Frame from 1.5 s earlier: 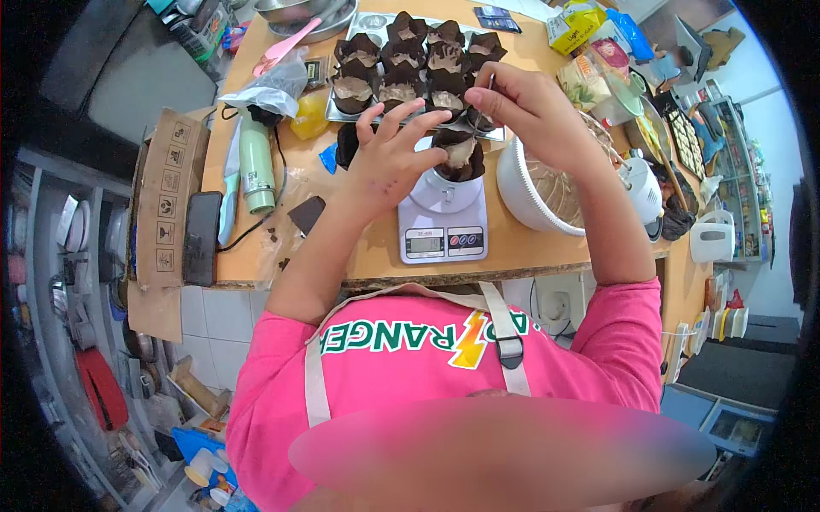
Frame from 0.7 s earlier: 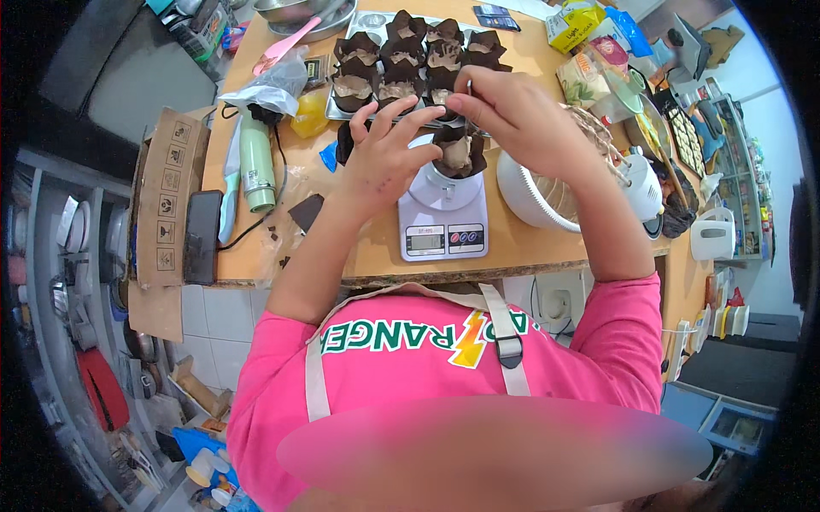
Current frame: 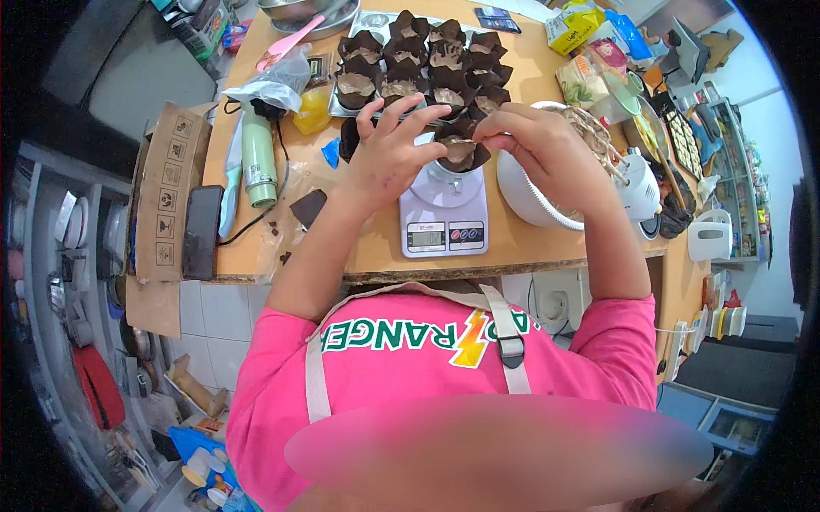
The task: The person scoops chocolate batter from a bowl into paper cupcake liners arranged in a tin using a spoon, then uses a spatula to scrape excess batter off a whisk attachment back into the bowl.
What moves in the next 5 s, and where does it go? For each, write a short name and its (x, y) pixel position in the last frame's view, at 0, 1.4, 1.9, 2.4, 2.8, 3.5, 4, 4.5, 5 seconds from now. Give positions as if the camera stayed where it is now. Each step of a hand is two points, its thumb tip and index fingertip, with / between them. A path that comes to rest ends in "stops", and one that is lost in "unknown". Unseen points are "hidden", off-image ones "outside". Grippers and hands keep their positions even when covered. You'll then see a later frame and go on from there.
metal spoon: (479, 141) (552, 140) (497, 156) (501, 156) (500, 162) (497, 162) (542, 153) (512, 158) (495, 170)
left hand: (420, 155)/(435, 153) (402, 134)/(396, 126) unknown
right hand: (497, 138)/(488, 134) (630, 187)/(612, 160) (519, 168)/(519, 157) (526, 182)/(524, 172) (515, 186)/(520, 175) (519, 179)/(520, 168) (601, 205)/(588, 180) (549, 190)/(546, 176) (524, 190)/(522, 182)

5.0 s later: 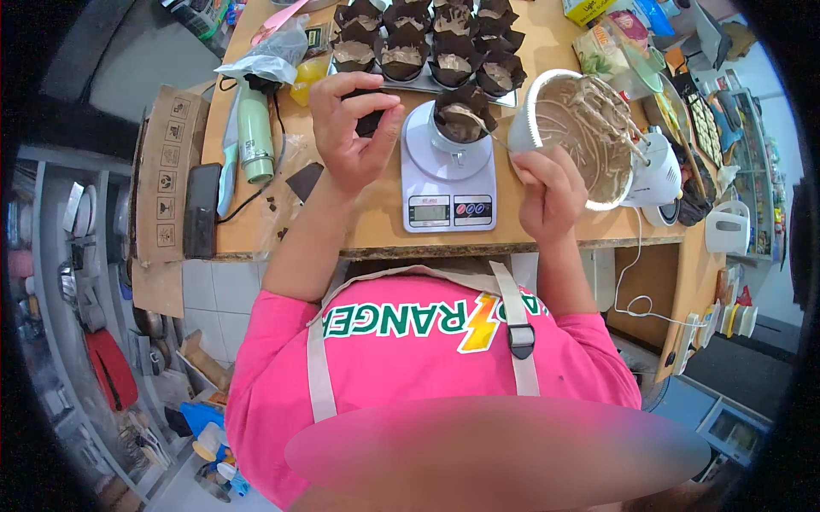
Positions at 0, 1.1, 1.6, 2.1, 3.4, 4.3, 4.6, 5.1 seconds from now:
metal spoon: (500, 141) (611, 154) (620, 180) (648, 168) (657, 133) (500, 138) stops
left hand: (401, 104)/(392, 98) (400, 108)/(392, 102) (402, 106)/(393, 98) (400, 107)/(392, 101) (402, 107)/(395, 99) (431, 132)/(436, 126) (429, 128)/(438, 121) (425, 122)/(433, 118)
right hand: (533, 164)/(530, 155) (610, 198)/(614, 184) (618, 222)/(624, 210) (667, 225)/(664, 208) (708, 173)/(696, 153) (521, 161)/(523, 150) (525, 170)/(530, 159) (531, 168)/(534, 159)

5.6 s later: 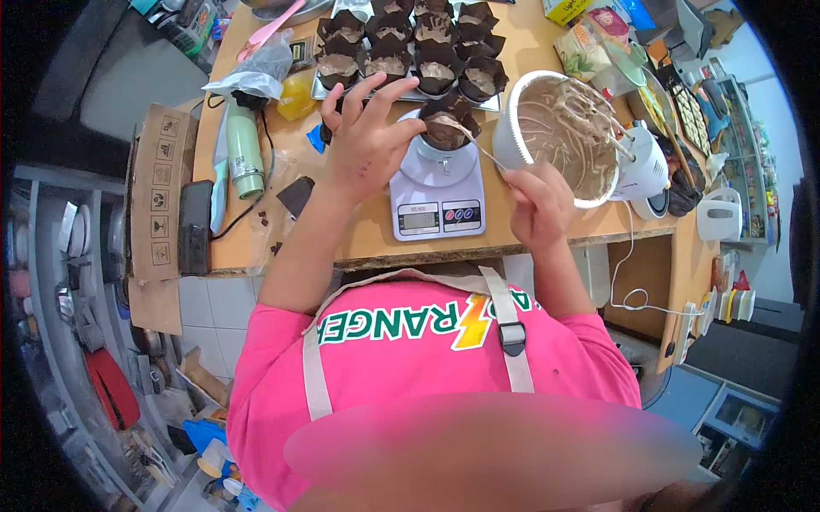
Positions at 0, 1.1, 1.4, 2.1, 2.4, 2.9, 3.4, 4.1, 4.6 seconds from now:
metal spoon: (484, 151) (541, 132) (538, 133) (627, 144) (597, 169) (582, 197) (590, 200) stops
brown paper cupcake liner with batter: (447, 127) (447, 127) (447, 127) (447, 127) (447, 127) (447, 127) (454, 128) (447, 129) (450, 107)
left hand: (409, 131)/(417, 129) (394, 130)/(401, 124) (391, 134)/(398, 126) (395, 132)/(400, 125) (395, 135)/(401, 127) (398, 127)/(404, 118) (417, 143)/(449, 115) (413, 125)/(447, 115) (414, 102)/(440, 94)
right hand: (506, 180)/(510, 168) (606, 186)/(593, 158) (595, 186)/(588, 157) (677, 229)/(674, 198) (636, 196)/(632, 184) (588, 208)/(593, 186) (605, 161)/(614, 142) (464, 120)/(480, 108) (472, 90)/(478, 78)

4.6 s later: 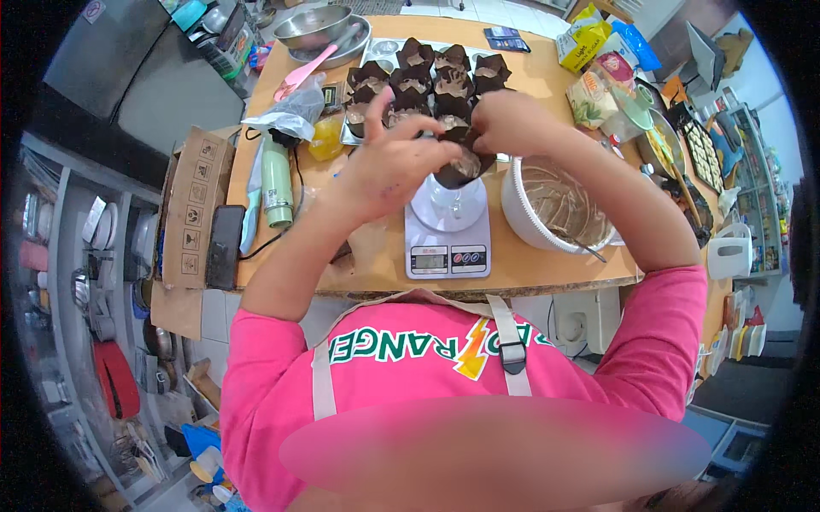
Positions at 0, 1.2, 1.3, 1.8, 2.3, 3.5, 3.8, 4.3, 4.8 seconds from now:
metal spoon: (583, 247) (583, 247) (583, 247) (583, 247) (583, 247) (583, 247) (583, 247) (597, 216) (611, 180)
brown paper cupcake liner with batter: (460, 160) (381, 58) (384, 57) (376, 55) stops
pink silicone spatula: (304, 72) (304, 72) (304, 72) (304, 72) (304, 72) (313, 38) (507, 61) (705, 228) (684, 274)
left hand: (428, 155)/(451, 149) (360, 55)/(370, 46) (363, 52)/(375, 40) (352, 13)/outside (296, 44)/(288, 26) (300, 49)/(301, 36) (424, 57)/(480, 35) (593, 270)/(625, 260) (617, 158)/(616, 147)
right hand: (482, 144)/(489, 132) (396, 49)/(398, 40) (400, 45)/(404, 33) (576, 18)/(586, 13) (695, 282)/(696, 273) (680, 277)/(680, 270) (672, 242)/(708, 233) (682, 267)/(695, 261) (663, 306)/(671, 293)

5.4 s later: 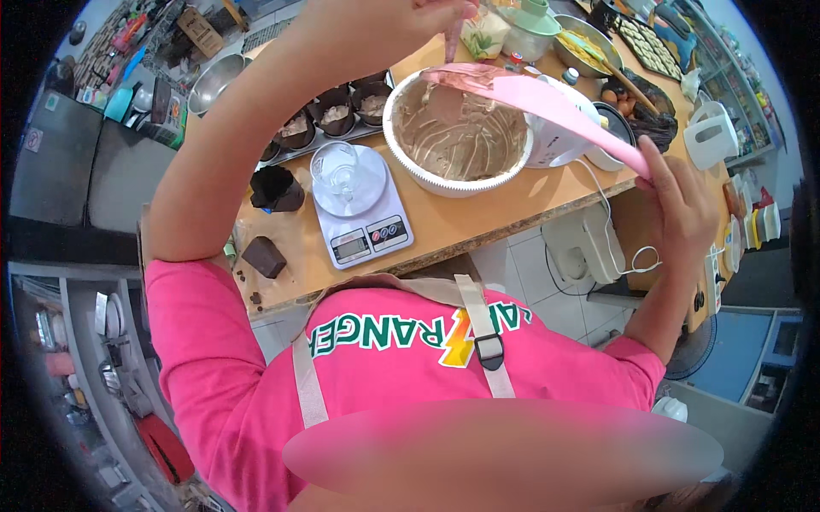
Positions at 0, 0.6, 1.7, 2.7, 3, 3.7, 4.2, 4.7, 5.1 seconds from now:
metal spoon: (451, 54) (439, 58) (435, 59) (443, 52) (432, 48) (379, 33) (380, 19) (415, 32) (424, 37)
pink silicone spatula: (557, 109) (550, 113) (560, 112) (555, 119) (547, 123) (564, 147) (584, 194) (617, 210) (612, 147)
left hand: (462, 5)/(456, 2) (452, 1)/outside outside (464, 3)/outside (435, 10)/(428, 10) outside (287, 11)/outside (350, 54)/(370, 45) (373, 79)/(385, 68)
right hand: (640, 177)/(642, 134) (641, 170)/(633, 126) (639, 174)/(634, 130) (635, 170)/(624, 126) (637, 168)/(618, 131) (633, 203)/(631, 162) (634, 235)/(626, 200) (668, 263)/(656, 218) (662, 241)/(667, 198)

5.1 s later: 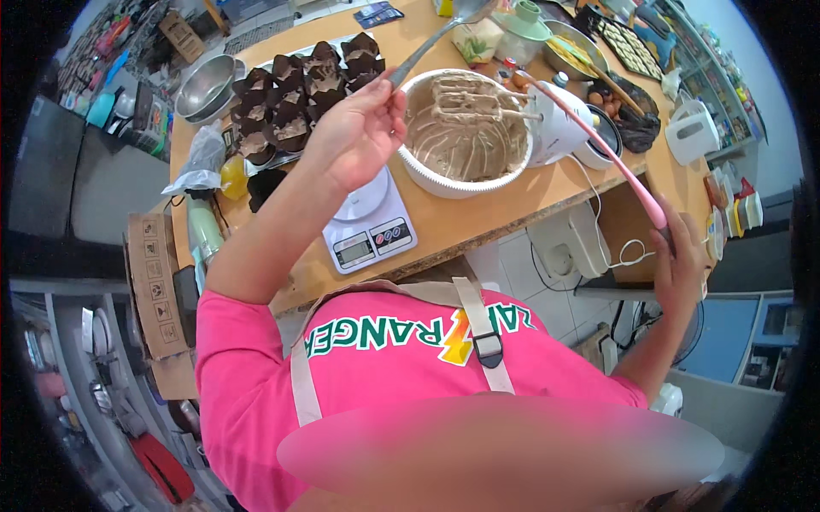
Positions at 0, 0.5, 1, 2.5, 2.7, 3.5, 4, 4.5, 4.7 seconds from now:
metal spoon: (433, 40) (451, 33) (473, 52) (445, 51) (443, 106) (449, 70) (438, 67) (442, 86) (442, 72)
pink silicone spatula: (602, 146) (528, 137) (499, 153) (485, 148) (497, 121) (491, 128) (472, 166) (511, 122) (471, 160)
left hand: (381, 80)/(392, 69) (411, 79)/(419, 67) (447, 109)/(455, 90) (429, 121)/(443, 114) (428, 119)/(434, 130) (420, 128)/(432, 138) (418, 126)/(423, 144) (422, 126)/(428, 133) (417, 137)/(427, 152)
right hand: (656, 231)/(660, 192) (571, 199)/(582, 171) (561, 206)/(568, 175) (543, 195)/(549, 164) (553, 178)/(562, 147) (546, 185)/(552, 153) (541, 202)/(543, 169) (555, 186)/(567, 157) (542, 196)/(547, 166)

